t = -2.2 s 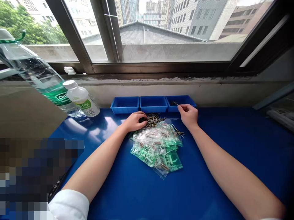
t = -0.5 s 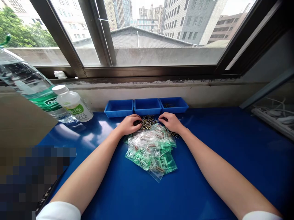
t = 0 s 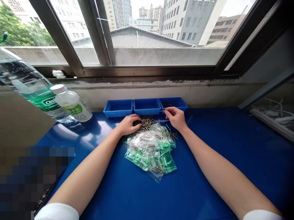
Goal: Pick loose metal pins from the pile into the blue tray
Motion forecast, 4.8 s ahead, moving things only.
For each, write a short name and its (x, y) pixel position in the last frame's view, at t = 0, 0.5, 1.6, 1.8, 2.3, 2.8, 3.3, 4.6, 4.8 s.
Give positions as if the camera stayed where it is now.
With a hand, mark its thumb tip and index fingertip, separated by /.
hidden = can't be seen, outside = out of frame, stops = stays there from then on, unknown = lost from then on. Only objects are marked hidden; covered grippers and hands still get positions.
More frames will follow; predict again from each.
thin metal pin: (163, 111) (169, 107) hidden hidden hidden hidden hidden hidden hidden
thin metal pin: hidden hidden (165, 118) (163, 116) (167, 105) (172, 100) hidden hidden hidden
right hand: (164, 111)/(164, 110) (173, 107)/(173, 106) (168, 118)/(166, 118) (166, 117)/(164, 117) (169, 109)/(168, 109) (172, 109)/(172, 102) (164, 115)/(161, 114) (171, 108)/(168, 107) (173, 107)/(170, 105)

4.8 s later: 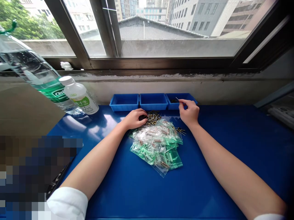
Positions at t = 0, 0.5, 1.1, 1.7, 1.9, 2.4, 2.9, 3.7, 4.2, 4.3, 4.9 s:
left hand: (147, 119)/(149, 117) (147, 119)/(149, 117) (134, 109)/(134, 107) (94, 127)/(77, 131) (107, 122)/(98, 122) (151, 108)/(151, 110) (147, 115)/(147, 118) (144, 115)/(145, 116) stops
right hand: (181, 103)/(178, 100) (179, 105)/(178, 99) (174, 109)/(170, 109) (171, 110)/(168, 109) (171, 110)/(168, 109) (162, 117)/(161, 115) (163, 118)/(161, 118) (164, 119)/(162, 121) (164, 119)/(162, 120) (165, 120)/(162, 120) (165, 118)/(165, 118)

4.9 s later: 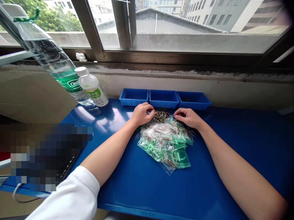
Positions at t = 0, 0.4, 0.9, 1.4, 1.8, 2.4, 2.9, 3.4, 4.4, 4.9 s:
thin metal pin: (173, 116) (173, 115) (172, 114) (173, 109) (167, 107) (191, 98) hidden hidden hidden hidden
left hand: (153, 111)/(154, 112) (112, 112)/(98, 110) (117, 115)/(107, 114) (166, 106)/(166, 101) (165, 108)/(166, 108) (150, 107)/(151, 108) (150, 107)/(151, 109) (150, 107)/(151, 109) (152, 110)/(153, 111) (152, 110)/(154, 112)
right hand: (174, 117)/(174, 117) (175, 116)/(175, 116) (175, 116)/(174, 116) (174, 111)/(174, 110) (171, 111)/(165, 109) (194, 97)/(195, 96) (193, 99)/(192, 99) (188, 103)/(187, 101) (171, 116)/(166, 115) (170, 117)/(168, 118)

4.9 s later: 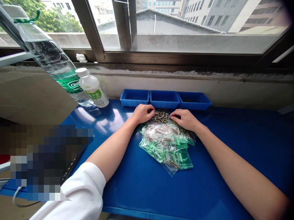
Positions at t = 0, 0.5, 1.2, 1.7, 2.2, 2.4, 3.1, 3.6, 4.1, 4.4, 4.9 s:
thin metal pin: hidden hidden hidden (168, 116) (167, 111) (168, 111) (194, 97) hidden hidden hidden hidden
left hand: (154, 111)/(155, 112) (156, 110)/(158, 110) (161, 118)/(164, 118) (161, 118)/(163, 119) (167, 110)/(166, 111) (167, 111)/(167, 111) (156, 110)/(159, 110) (156, 111)/(158, 112) (156, 112)/(159, 113) (156, 113)/(158, 113) (168, 116)/(167, 115)
right hand: (171, 117)/(170, 118) (170, 118)/(170, 119) (170, 116)/(168, 117) (170, 117)/(169, 118) (168, 114)/(165, 112) (168, 113)/(167, 113) (197, 100)/(197, 100) (192, 102)/(190, 102) (174, 116)/(172, 114) (174, 115)/(173, 116) (169, 114)/(169, 115)

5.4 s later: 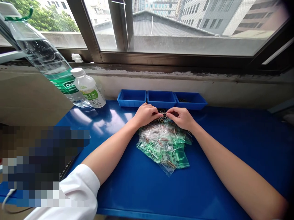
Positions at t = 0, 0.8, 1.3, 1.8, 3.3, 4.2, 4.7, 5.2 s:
thin metal pin: (164, 114) (191, 98) hidden hidden hidden hidden hidden hidden
thin metal pin: hidden hidden hidden hidden (166, 112) (187, 98) hidden hidden
left hand: (163, 115)/(157, 115) (152, 110)/(154, 110) (151, 111)/(154, 111) (150, 111)/(154, 111) (167, 116)/(166, 115) (154, 112)/(157, 105) (154, 113)/(156, 111) (155, 114)/(157, 115)
right hand: (167, 114)/(167, 115) (194, 100)/(194, 101) (190, 102)/(189, 104) (167, 116)/(165, 115) (165, 113)/(168, 111) (190, 100)/(190, 101) (189, 101)/(188, 102) (167, 117)/(165, 112)

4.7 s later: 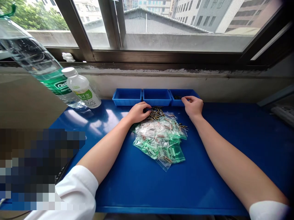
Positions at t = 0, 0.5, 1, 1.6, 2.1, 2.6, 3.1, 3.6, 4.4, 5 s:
thin metal pin: hidden hidden (160, 113) (161, 111) (159, 110) (165, 102) (181, 94) hidden hidden hidden
left hand: (150, 111)/(152, 108) (151, 112)/(153, 112) (150, 112)/(152, 113) (151, 110)/(152, 111) (157, 111)/(156, 113) (153, 109)/(155, 107) (152, 111)/(154, 111) (154, 112)/(154, 113) stops
right hand: (183, 98)/(183, 99) (163, 115)/(161, 109) (161, 114)/(161, 114) (163, 109)/(164, 113) (162, 109)/(162, 111) (168, 104)/(168, 105) (184, 96)/(183, 97) (183, 98)/(182, 97) (163, 114)/(162, 115) (163, 115)/(162, 116)

